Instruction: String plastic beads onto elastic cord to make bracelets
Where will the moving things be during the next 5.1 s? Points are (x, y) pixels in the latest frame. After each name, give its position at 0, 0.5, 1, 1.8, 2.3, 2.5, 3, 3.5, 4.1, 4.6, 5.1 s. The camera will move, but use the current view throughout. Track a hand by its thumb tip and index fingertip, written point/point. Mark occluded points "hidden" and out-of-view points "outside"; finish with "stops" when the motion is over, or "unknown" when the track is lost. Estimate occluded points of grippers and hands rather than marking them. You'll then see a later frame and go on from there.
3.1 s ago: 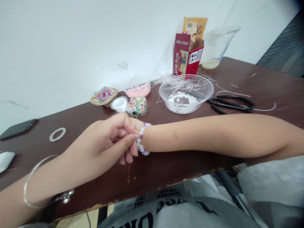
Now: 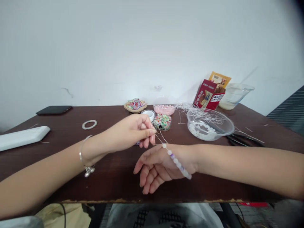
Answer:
white and purple bead strand on elastic cord: (177, 162) (168, 154) (164, 158) (153, 156) (149, 155) (150, 154) (175, 154) (170, 152) (170, 150) (170, 154) (149, 161)
left hand: (158, 131)/(152, 134) (163, 131)/(159, 132) (157, 139)/(157, 134) (129, 141)/(130, 141) (129, 142)/(130, 143) (126, 141)/(127, 140) (175, 156)/(173, 153) (172, 152)/(173, 154) (168, 149)/(166, 153) (164, 149)/(163, 152) (143, 132)/(145, 131)
right hand: (141, 163)/(136, 172) (166, 141)/(160, 146) (173, 138)/(172, 144) (186, 155)/(186, 157) (180, 156)/(178, 154) (183, 154)/(181, 155) (181, 158)/(178, 155) (187, 153)/(185, 155) (242, 162)/(240, 164) (298, 168)/(296, 172) (171, 136)/(169, 137)

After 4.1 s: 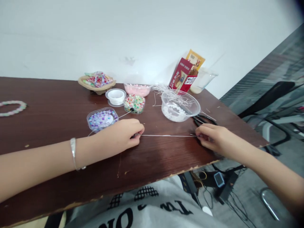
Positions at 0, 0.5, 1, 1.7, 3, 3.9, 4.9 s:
white and purple bead strand on elastic cord: (142, 136) (140, 139) (112, 153) (109, 155) (123, 133) (115, 140) (120, 113)
left hand: (138, 135)/(136, 139) (134, 135)/(133, 139) (102, 119)/(107, 117) (96, 127)/(95, 131) (134, 116)/(131, 118) (138, 124)/(140, 125) (140, 97)/(139, 96)
right hand: (200, 138)/(199, 140) (232, 138)/(231, 141) (142, 121)/(140, 121) (156, 135)/(157, 139) (177, 102)/(182, 97) (139, 96)/(139, 96) (132, 100)/(132, 89)

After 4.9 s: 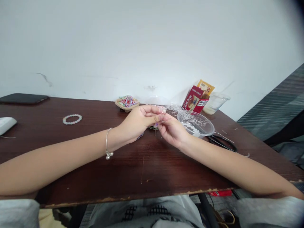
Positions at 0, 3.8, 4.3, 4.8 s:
white and purple bead strand on elastic cord: (153, 127) (160, 155) (151, 134) (157, 150)
left hand: (166, 118)/(164, 117) (151, 116)/(148, 118) (156, 123)/(151, 124) (155, 135)/(158, 133)

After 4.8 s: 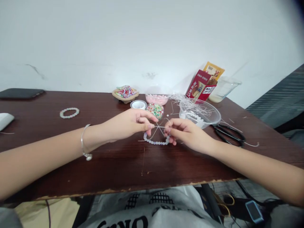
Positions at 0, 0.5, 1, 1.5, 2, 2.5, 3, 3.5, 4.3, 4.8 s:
left hand: (155, 127)/(158, 124) (136, 136)/(141, 128) (134, 129)/(136, 120) (125, 126)/(125, 121) (110, 127)/(110, 121) (111, 125)/(109, 120) (111, 126)/(111, 121) (131, 144)/(131, 144) (153, 161)/(151, 165) (145, 144)/(148, 145)
right hand: (164, 129)/(166, 134) (174, 142)/(173, 141) (183, 144)/(176, 139) (172, 132)/(170, 134) (185, 138)/(184, 140) (167, 131)/(168, 134) (170, 123)/(170, 125) (168, 128)/(166, 130) (154, 130)/(153, 130) (152, 123)/(152, 126)

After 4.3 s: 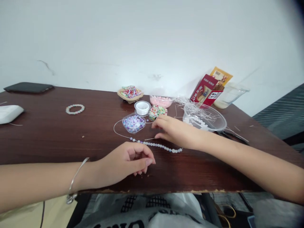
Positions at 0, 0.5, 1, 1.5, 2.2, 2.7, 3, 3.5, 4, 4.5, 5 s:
small purple bead: (148, 120) (148, 120) hidden hidden hidden hidden (152, 130) (152, 139) stops
left hand: (154, 164)/(152, 168) (147, 145)/(150, 147) (149, 129)/(148, 136) (138, 121)/(143, 121) (149, 143)/(152, 137) (149, 143)/(148, 145) (150, 141)/(148, 145) (151, 142)/(147, 145) (150, 141)/(146, 145) (150, 141)/(147, 145) (152, 136)/(155, 142)
right hand: (156, 132)/(155, 132) (155, 125)/(154, 128) (149, 133)/(151, 136) (149, 118)/(150, 122) (151, 117)/(148, 117) (147, 117)/(147, 119) (155, 130)/(154, 127) (154, 142)/(153, 136) (153, 142)/(155, 137) (151, 144)/(153, 138) (154, 125)/(155, 125)

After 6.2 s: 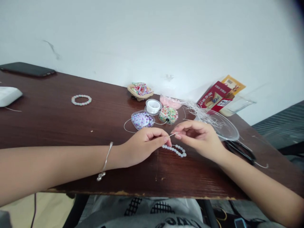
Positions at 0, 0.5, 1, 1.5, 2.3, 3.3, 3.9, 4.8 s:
white and purple bead strand on elastic cord: (175, 150) (174, 151) (176, 152) (178, 152) (179, 154) (175, 151) (187, 158) (197, 154)
small white bead: (176, 133) (177, 135) (176, 136) (175, 138) (172, 142) hidden hidden hidden
left hand: (168, 139)/(169, 148) (169, 140)/(170, 150) (168, 141)/(169, 150) (168, 143)/(168, 153) (170, 144)/(171, 153) (135, 128)/(129, 130) (135, 126)/(128, 119) (202, 90)/(195, 94)
right hand: (176, 138)/(175, 133) (176, 139)/(176, 135) (175, 141)/(176, 136) (175, 142)/(176, 138) (173, 145)/(175, 143) (206, 121)/(207, 123) (213, 111)/(215, 114) (206, 93)/(206, 94)

